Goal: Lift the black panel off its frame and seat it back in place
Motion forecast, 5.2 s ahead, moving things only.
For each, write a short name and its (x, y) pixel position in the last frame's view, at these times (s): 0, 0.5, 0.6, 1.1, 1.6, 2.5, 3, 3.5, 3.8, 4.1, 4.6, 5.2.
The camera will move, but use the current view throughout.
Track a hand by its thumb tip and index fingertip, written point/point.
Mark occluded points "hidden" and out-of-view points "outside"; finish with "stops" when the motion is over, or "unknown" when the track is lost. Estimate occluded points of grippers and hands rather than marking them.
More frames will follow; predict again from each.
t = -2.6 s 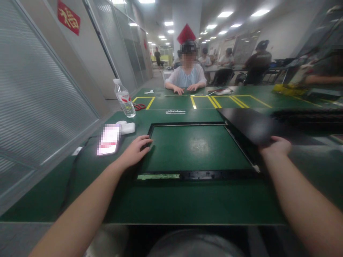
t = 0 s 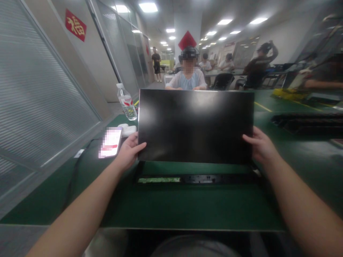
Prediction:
black flat display panel: (196, 126) (195, 138) (195, 140) (195, 142) stops
left hand: (149, 144)/(145, 135) (155, 150)/(152, 141) (155, 151)/(152, 143) (155, 152)/(154, 138) (156, 153)/(153, 140) (156, 156)/(155, 136) stops
right hand: (238, 137)/(242, 126) (236, 143)/(235, 135) (236, 143)/(235, 136) (234, 142)/(234, 139) stops

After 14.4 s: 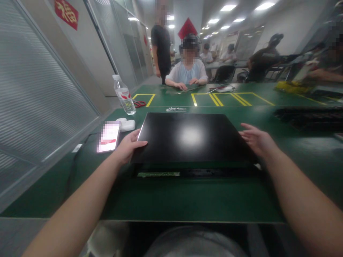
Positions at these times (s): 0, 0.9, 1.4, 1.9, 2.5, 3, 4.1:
left hand: (150, 143)/(150, 130) (146, 141)/(146, 128) (152, 144)/(151, 129) (153, 145)/(152, 131) (156, 147)/(154, 133) (156, 147)/(155, 133) (155, 145)/(153, 133)
right hand: (242, 133)/(241, 124) (235, 132)/(235, 129) (237, 131)/(237, 131) unknown

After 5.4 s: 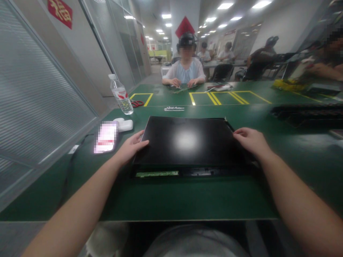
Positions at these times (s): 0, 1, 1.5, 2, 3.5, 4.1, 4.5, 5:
left hand: (150, 142)/(146, 130) (150, 145)/(146, 131) (151, 145)/(149, 131) (151, 143)/(150, 129) (152, 146)/(149, 141) stops

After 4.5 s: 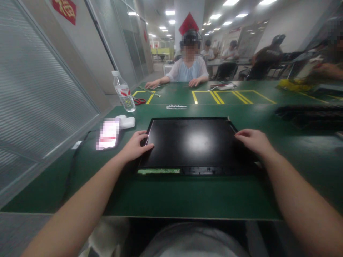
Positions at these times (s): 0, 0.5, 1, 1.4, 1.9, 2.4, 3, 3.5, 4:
left hand: (155, 145)/(151, 139) (155, 145)/(151, 139) (155, 145)/(150, 139) (154, 145)/(151, 137) (151, 142)/(147, 133) (146, 141)/(145, 137) (148, 135)/(146, 128) (151, 134)/(146, 128) (154, 136)/(152, 130)
right hand: (237, 137)/(235, 138) (236, 136)/(235, 138) (236, 137)/(235, 138) (236, 137)/(235, 139) (237, 137)/(235, 138) (239, 137)/(239, 135) (242, 141)/(240, 136) stops

